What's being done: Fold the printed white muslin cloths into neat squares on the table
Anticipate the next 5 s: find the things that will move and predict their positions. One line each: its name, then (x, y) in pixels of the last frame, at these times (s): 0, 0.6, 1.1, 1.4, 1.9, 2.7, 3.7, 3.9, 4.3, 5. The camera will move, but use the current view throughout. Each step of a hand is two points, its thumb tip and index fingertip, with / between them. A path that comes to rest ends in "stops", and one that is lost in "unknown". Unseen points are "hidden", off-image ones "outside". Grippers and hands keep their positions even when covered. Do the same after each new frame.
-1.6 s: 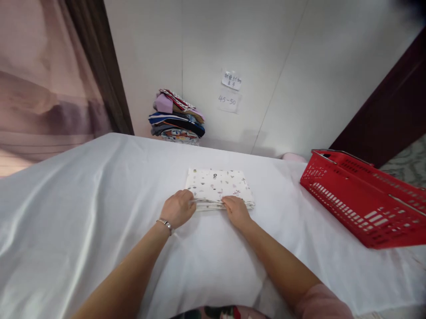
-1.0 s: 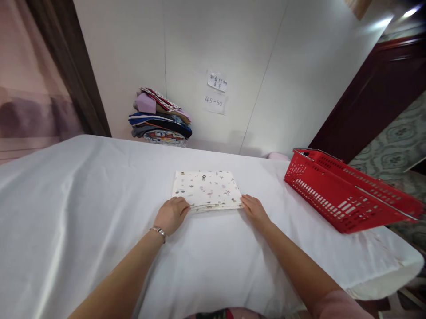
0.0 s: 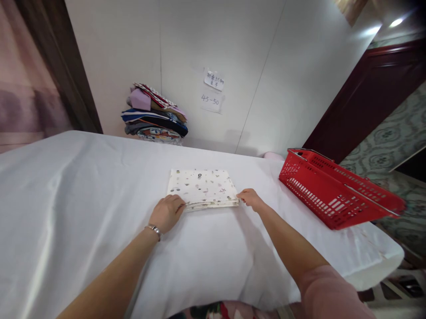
stack of folded printed white muslin cloths: (202, 188) (202, 188) (202, 188) (201, 188) (202, 188) (201, 188) (202, 191) (202, 193) (203, 196) (207, 203)
left hand: (184, 205)/(185, 207) (184, 205)/(185, 207) (184, 205)/(184, 207) (184, 205)/(184, 207) (183, 205)/(184, 207) (184, 205)/(185, 208) (171, 200)/(166, 193) (172, 203)/(165, 194) (173, 207)/(165, 195) (195, 192)/(191, 182)
right hand: (238, 196)/(241, 198) (238, 194)/(239, 195) (236, 199)/(238, 198) (234, 202)/(238, 203) (237, 199)/(241, 200) (235, 202)/(238, 203) (234, 203)/(236, 205) (235, 204)/(238, 205) (238, 201)/(237, 200) (218, 188)/(217, 177)

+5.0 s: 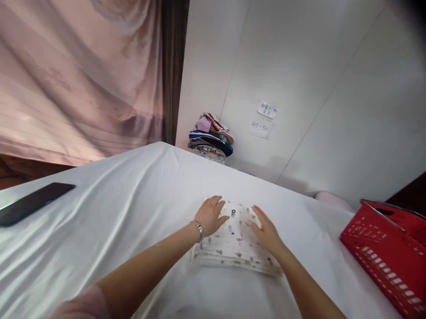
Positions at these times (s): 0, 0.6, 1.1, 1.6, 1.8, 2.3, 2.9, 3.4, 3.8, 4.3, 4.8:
left hand: (227, 218)/(225, 205) (229, 219)/(224, 206) (228, 220)/(224, 206) (229, 222)/(225, 207) (232, 238)/(229, 219) (231, 249)/(226, 228) (210, 233)/(204, 221) (201, 221)/(197, 205) (203, 236)/(206, 230) (206, 234)/(207, 237) (212, 240)/(212, 242)
right hand: (252, 222)/(252, 208) (231, 213)/(234, 202) (234, 210)/(235, 201) (251, 215)/(254, 207) (248, 215)/(252, 206) (245, 229)/(246, 217) (266, 242)/(268, 230) (256, 253)/(258, 239) (239, 256)/(235, 249) (235, 249)/(230, 249) (235, 248)/(230, 248)

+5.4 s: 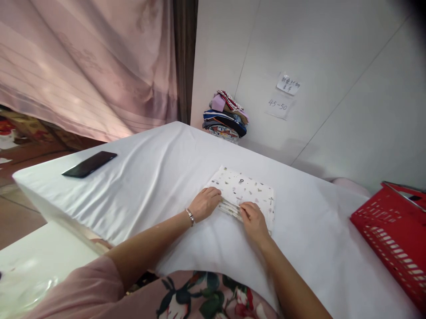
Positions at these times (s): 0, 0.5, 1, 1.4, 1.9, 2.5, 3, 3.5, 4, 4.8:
left hand: (220, 200)/(222, 201) (217, 199)/(221, 202) (216, 199)/(219, 201) (217, 197)/(219, 200) (215, 198)/(220, 197) (213, 196)/(217, 196) (209, 196)/(213, 197) (209, 195)/(213, 195) (205, 196)/(211, 196) (202, 194)/(208, 193)
right hand: (243, 209)/(237, 208) (242, 208)/(236, 206) (238, 209)/(233, 202) (235, 207)/(230, 202) (237, 208)/(230, 203) (239, 211)/(231, 202) (238, 211)/(230, 204) (238, 211)/(230, 204) stops

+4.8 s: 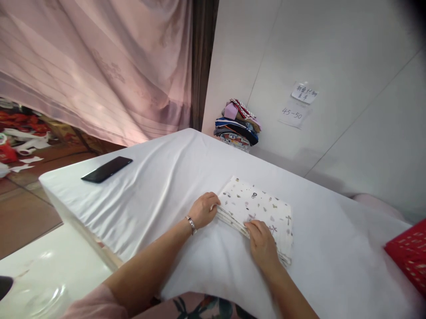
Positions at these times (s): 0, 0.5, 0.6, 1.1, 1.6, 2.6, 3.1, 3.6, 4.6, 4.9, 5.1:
left hand: (213, 207)/(221, 206) (214, 209)/(220, 206) (214, 208)/(220, 206) (216, 207)/(219, 206) (215, 205)/(219, 206) (215, 203)/(217, 205) (215, 205)/(219, 208) (214, 204)/(213, 209) (226, 210)/(222, 214) stops
right hand: (252, 232)/(244, 224) (253, 228)/(247, 223) (253, 228)/(247, 223) (253, 228)/(247, 224) (252, 229)/(245, 224) (251, 231)/(243, 224) (251, 230)/(243, 223) (250, 231)/(243, 224) (276, 251)/(267, 244) (294, 236)/(285, 232) (299, 219)/(292, 216)

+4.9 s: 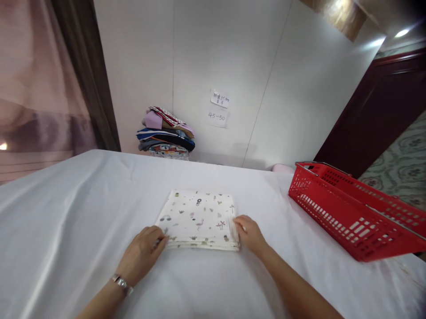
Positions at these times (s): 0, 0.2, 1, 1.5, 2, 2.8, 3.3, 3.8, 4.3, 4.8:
right hand: (238, 224)/(231, 224) (240, 206)/(236, 207) (229, 198)/(233, 200) (231, 198)/(233, 202) (233, 194)/(233, 197) (231, 195)/(234, 199) (230, 200)/(235, 203) (232, 206)/(237, 211) (239, 218)/(242, 224) (239, 229)/(243, 234)

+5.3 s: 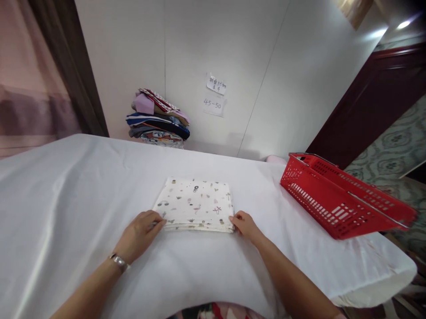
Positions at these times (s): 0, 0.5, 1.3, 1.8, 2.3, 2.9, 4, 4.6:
stack of folded printed white muslin cloths: (196, 204) (197, 207) (202, 211) (204, 209) (204, 209) (204, 210) (206, 210) (211, 218)
left hand: (165, 222)/(162, 225) (156, 218)/(153, 210) (169, 236)/(173, 224) (171, 238)/(177, 227) (171, 239)/(178, 229) (171, 237)/(178, 229) (170, 233)/(176, 227) (168, 233)/(163, 221)
right hand: (231, 217)/(235, 222) (230, 218)/(234, 206) (216, 206)/(215, 193) (172, 199)/(174, 189) (166, 201)/(167, 191) (211, 195)/(214, 186) (235, 207)/(240, 198) (241, 223)/(246, 210)

